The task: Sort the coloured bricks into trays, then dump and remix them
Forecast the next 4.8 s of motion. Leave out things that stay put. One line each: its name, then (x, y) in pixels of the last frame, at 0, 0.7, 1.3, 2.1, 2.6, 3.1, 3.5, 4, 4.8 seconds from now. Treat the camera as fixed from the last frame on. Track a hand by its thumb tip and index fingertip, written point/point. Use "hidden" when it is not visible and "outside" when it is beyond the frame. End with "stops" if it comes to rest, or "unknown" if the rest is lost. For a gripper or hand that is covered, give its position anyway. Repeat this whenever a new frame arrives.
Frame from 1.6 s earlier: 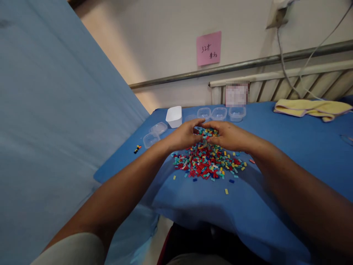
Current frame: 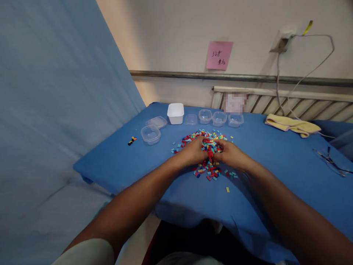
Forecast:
left hand: (209, 155)/(208, 142) (192, 157)/(203, 136) (207, 150)/(213, 135) (191, 140)/(189, 136) (204, 130)/(205, 127) (213, 172)/(212, 141) (209, 131)/(206, 127) (211, 129)/(211, 137) (204, 139)/(207, 136)
right hand: (213, 157)/(207, 145) (219, 155)/(213, 136) (214, 152)/(206, 134) (230, 156)/(227, 145) (215, 144)/(213, 132) (212, 170)/(208, 144) (219, 134)/(219, 129) (209, 137)/(204, 131) (203, 144)/(201, 136)

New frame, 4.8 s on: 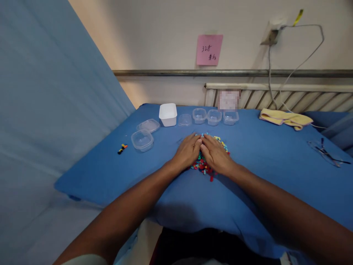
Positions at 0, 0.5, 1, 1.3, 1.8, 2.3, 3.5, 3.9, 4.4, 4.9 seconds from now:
pile of small coloured bricks: (207, 156) (206, 154) (203, 153) (204, 155) (201, 150) (205, 149) (199, 153) stops
clear plastic tray: (231, 117) (231, 117) (229, 116) (237, 126) (243, 132) stops
left hand: (201, 141)/(203, 138) (219, 162)/(215, 147) (227, 165)/(224, 151) (219, 158)/(212, 142) (232, 165)/(224, 145) (247, 190)/(244, 168) (261, 222)/(247, 218) (261, 222)/(250, 216) (262, 228)/(250, 215) (258, 222)/(247, 213)
right hand: (201, 147)/(197, 138) (219, 135)/(218, 127) (229, 124)/(228, 118) (242, 135)/(239, 132) (242, 153)/(237, 152) (240, 157)/(232, 156) (212, 152)/(207, 140) (208, 164)/(198, 154) (215, 155)/(207, 147) (217, 159)/(212, 153)

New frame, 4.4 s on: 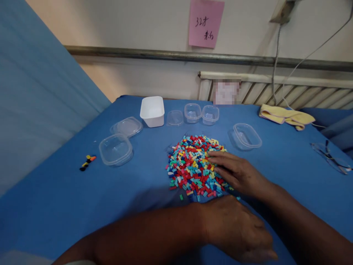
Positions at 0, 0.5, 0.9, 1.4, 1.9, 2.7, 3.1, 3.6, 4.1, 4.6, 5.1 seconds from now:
left hand: outside/(261, 248) (276, 264)/(258, 247) (267, 257)/(262, 255) (265, 255)/(261, 253) (272, 257)/(262, 246) (282, 260)/(258, 242) outside/(260, 259) outside outside outside outside
right hand: (217, 170)/(206, 161) (219, 176)/(212, 167) (196, 176)/(188, 155) (189, 192)/(182, 166) (220, 179)/(209, 162) (220, 179)/(209, 167) (205, 168)/(197, 165) (192, 184)/(182, 178) (210, 176)/(199, 167) (231, 186)/(224, 167) (202, 175)/(193, 163)

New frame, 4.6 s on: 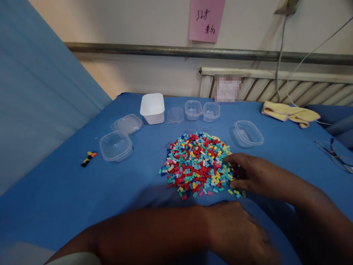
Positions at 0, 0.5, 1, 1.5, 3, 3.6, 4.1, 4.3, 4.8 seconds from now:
pile of small coloured bricks: (199, 163) (194, 164) (194, 161) (195, 162) (195, 165) (191, 162) (194, 158) (194, 160) (191, 164)
right hand: (231, 183)/(224, 165) (201, 171)/(192, 160) (195, 176)/(188, 167) (207, 177)/(199, 164) (177, 154)/(185, 133) (183, 177)/(180, 154) (178, 198)/(168, 170) (166, 179)/(160, 157) (193, 163)/(194, 143)

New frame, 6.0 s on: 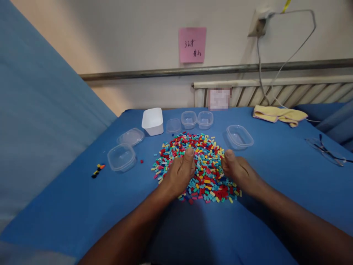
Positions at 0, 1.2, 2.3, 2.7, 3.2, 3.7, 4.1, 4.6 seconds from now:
left hand: (192, 150)/(188, 177) (197, 150)/(191, 178) (223, 200)/(229, 202) (238, 241)/(235, 237) (237, 252)/(233, 249) (238, 254)/(235, 250) (236, 251)/(233, 248) (234, 249)/(232, 245)
right hand: (226, 153)/(233, 173) (230, 146)/(236, 173) (237, 161)/(235, 163) (235, 163)/(231, 162) (235, 165)/(230, 163) (234, 166)/(230, 167) (243, 145)/(243, 142) (247, 145)/(242, 141)

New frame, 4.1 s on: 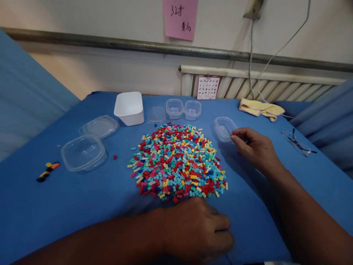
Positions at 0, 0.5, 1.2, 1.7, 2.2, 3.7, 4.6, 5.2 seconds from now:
small red brick: hidden hidden hidden hidden (246, 130) (223, 131) stops
left hand: (220, 248)/(217, 246) (218, 246)/(217, 243) (220, 246)/(222, 243) (172, 155)/(172, 156) (166, 153)/(168, 151) (153, 138)/(154, 140) (154, 139)/(156, 140) (155, 139)/(157, 141)
right hand: (230, 139)/(229, 135) (233, 139)/(228, 134) (238, 153)/(234, 153) (241, 144)/(238, 142) (243, 130)/(244, 130) (236, 133)/(235, 131) (212, 144)/(206, 141) (204, 149)/(199, 147)

